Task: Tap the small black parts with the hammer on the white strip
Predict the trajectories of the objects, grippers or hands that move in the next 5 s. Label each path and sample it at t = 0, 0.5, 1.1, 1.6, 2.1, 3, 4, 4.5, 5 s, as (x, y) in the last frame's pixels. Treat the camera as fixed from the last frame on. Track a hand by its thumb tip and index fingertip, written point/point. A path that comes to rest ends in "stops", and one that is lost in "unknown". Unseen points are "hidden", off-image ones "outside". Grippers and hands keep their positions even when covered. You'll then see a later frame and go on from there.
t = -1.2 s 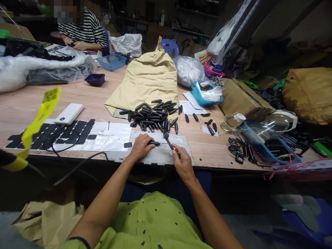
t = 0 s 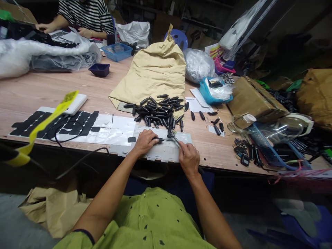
small black tapered part: (159, 139) (163, 178) hidden hidden hidden hidden hidden hidden hidden
small black tapered part: hidden hidden hidden hidden (133, 118) (160, 141) (159, 138) hidden hidden
left hand: (157, 139)/(158, 139) (159, 176)/(162, 173) (160, 173)/(163, 174) (151, 160)/(154, 160) (132, 120)/(131, 120) (157, 141)/(157, 140) (157, 141)/(157, 139) (146, 167)/(145, 163) (148, 183)/(151, 182)

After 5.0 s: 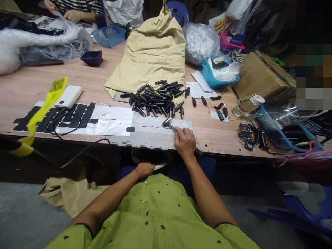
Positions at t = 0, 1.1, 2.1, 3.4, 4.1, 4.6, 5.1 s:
small black tapered part: (140, 111) (140, 113) (162, 129) (162, 125) hidden hidden hidden
left hand: (151, 171)/(155, 170) (140, 114)/(145, 111) (160, 130)/(160, 128) (158, 124)/(158, 125) (149, 157)/(150, 154) (156, 124)/(159, 124) (150, 109)/(150, 108)

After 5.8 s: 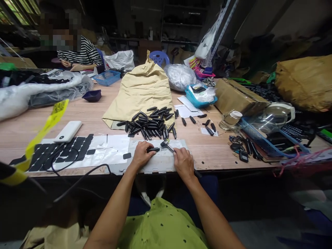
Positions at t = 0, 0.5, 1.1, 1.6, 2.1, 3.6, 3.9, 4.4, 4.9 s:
small metal hammer: (171, 149) (168, 153) (164, 153) (171, 150) (170, 150) (172, 150) (168, 151) (162, 151) (171, 151)
left hand: (153, 152)/(154, 149) (154, 151)/(155, 149) (156, 151)/(156, 149) (154, 153)/(156, 151) (153, 187)/(154, 185) (153, 150)/(154, 148) (155, 148)/(156, 146) stops
right hand: (176, 153)/(173, 150) (171, 157)/(164, 151) (168, 156)/(161, 151) (176, 154)/(171, 150) (175, 154)/(170, 150) (175, 153)/(171, 152) (170, 155)/(164, 149) (165, 154)/(159, 149) (175, 154)/(171, 150)

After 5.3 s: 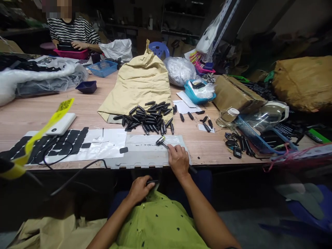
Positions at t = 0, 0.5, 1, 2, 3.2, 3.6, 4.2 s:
small black tapered part: hidden hidden (139, 131) (154, 143) (152, 179) hidden hidden
left hand: (153, 184)/(153, 184) (153, 142)/(152, 146) (140, 133)/(139, 133) (155, 145)/(156, 143) (151, 180)/(153, 179) (157, 183)/(157, 182) (135, 129)/(137, 127)

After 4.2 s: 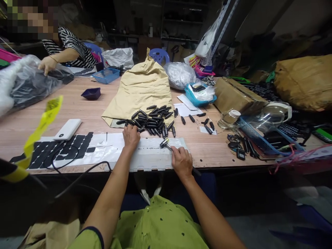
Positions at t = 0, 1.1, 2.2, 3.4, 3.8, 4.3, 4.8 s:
left hand: (138, 133)/(139, 131) (155, 146)/(156, 144) (154, 147)/(156, 144) (154, 146)/(155, 144) (155, 146)/(155, 144) (153, 144)/(154, 143) (151, 184)/(153, 180)
right hand: (174, 151)/(170, 147) (172, 151)/(167, 146) (172, 150)/(167, 145) (169, 152)/(165, 146) (167, 151)/(162, 146) (171, 149)/(168, 144) (171, 151)/(168, 145)

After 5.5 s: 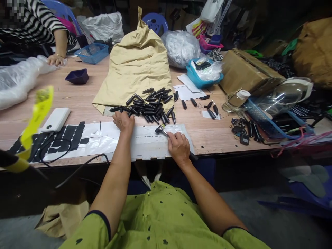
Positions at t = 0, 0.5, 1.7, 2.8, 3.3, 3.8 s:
small black tapered part: hidden (125, 114) (125, 114) (125, 114) (124, 112) (148, 128)
left hand: (132, 114)/(130, 113) (149, 133)/(150, 131) (154, 134)/(155, 133) (163, 188)/(160, 185) (127, 114)/(125, 113) (147, 131)/(148, 129)

